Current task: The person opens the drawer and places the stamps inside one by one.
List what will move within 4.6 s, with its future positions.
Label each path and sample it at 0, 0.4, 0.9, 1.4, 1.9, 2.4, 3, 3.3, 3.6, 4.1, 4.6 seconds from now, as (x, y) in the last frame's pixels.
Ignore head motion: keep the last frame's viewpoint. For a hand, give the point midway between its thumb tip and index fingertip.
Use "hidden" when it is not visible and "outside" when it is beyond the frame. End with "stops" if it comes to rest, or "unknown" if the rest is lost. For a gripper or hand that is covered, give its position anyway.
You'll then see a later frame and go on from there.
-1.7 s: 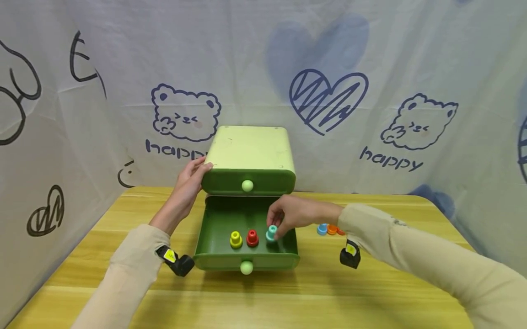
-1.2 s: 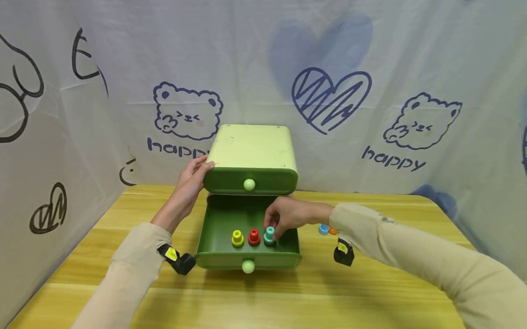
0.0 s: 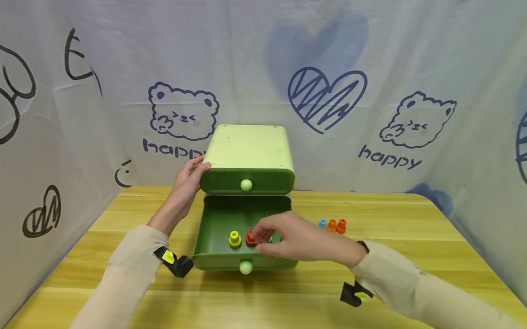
green drawer with round knob: (245, 257) (245, 257) (245, 257) (246, 256) (247, 235) (246, 220) (247, 209) (247, 207) stops
right hand: (253, 243) (250, 265) (246, 276) (243, 273) (244, 251) (242, 234) (244, 219) (245, 217) (245, 215) stops

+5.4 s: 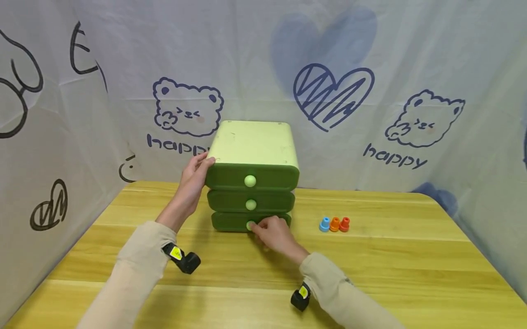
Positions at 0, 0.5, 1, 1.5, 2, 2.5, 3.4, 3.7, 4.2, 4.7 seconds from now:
green drawer with round knob: (250, 222) (250, 222) (250, 222) (250, 222) (250, 226) (250, 230) (249, 245) (248, 252) (248, 259) (247, 261)
right hand: (252, 228) (249, 229) (250, 229) (249, 230) (248, 235) (249, 240) (246, 260) (245, 270) (246, 281) (245, 291)

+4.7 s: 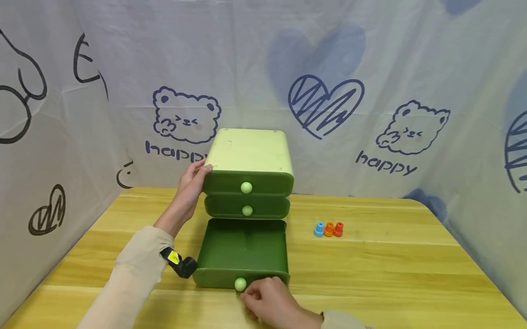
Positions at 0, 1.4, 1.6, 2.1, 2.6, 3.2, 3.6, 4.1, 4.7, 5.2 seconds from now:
red stamp: (338, 229) (338, 229) (338, 229) (339, 229) (339, 229) (339, 228) (341, 216) (326, 214) (310, 222) (292, 230)
right hand: (241, 295) (322, 208) (328, 209) (332, 220) (334, 224) (333, 224) (334, 212) (321, 209) (305, 219) (288, 227)

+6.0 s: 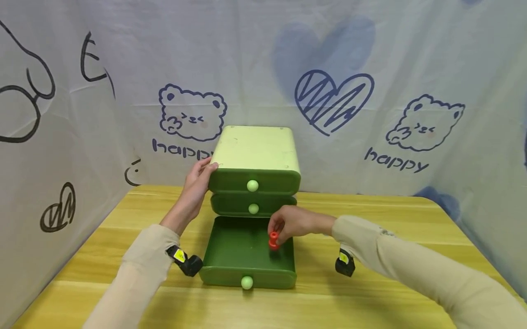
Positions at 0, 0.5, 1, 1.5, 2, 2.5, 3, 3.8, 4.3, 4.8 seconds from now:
red stamp: (274, 240) (255, 241) (245, 245) stops
right hand: (272, 236) (252, 236) (243, 239) (242, 244) (242, 244) (241, 243) (253, 233) (302, 208) (327, 206) (331, 216)

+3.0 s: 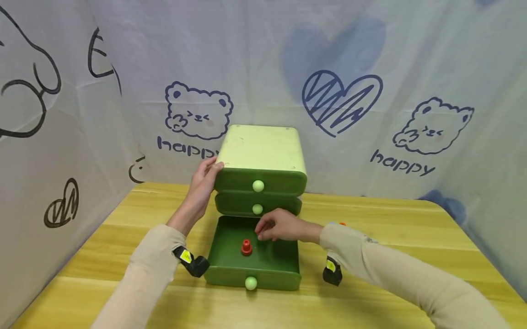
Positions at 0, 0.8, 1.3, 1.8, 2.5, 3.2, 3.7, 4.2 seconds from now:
right hand: (257, 234) (307, 209) (331, 208) (335, 218) (334, 223) (337, 219) (336, 212) (328, 212)

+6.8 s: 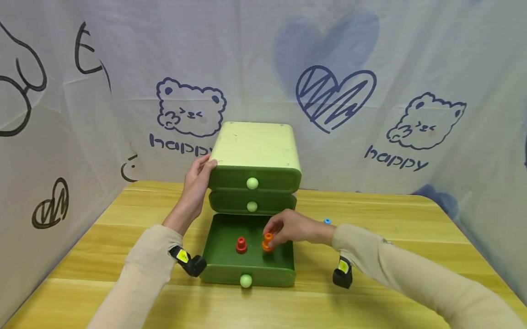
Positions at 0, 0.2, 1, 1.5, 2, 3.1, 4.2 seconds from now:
orange stamp: (268, 242) (263, 243) (256, 243) stops
right hand: (266, 237) (262, 239) (254, 238) (251, 239) (251, 241) (269, 229) (321, 208)

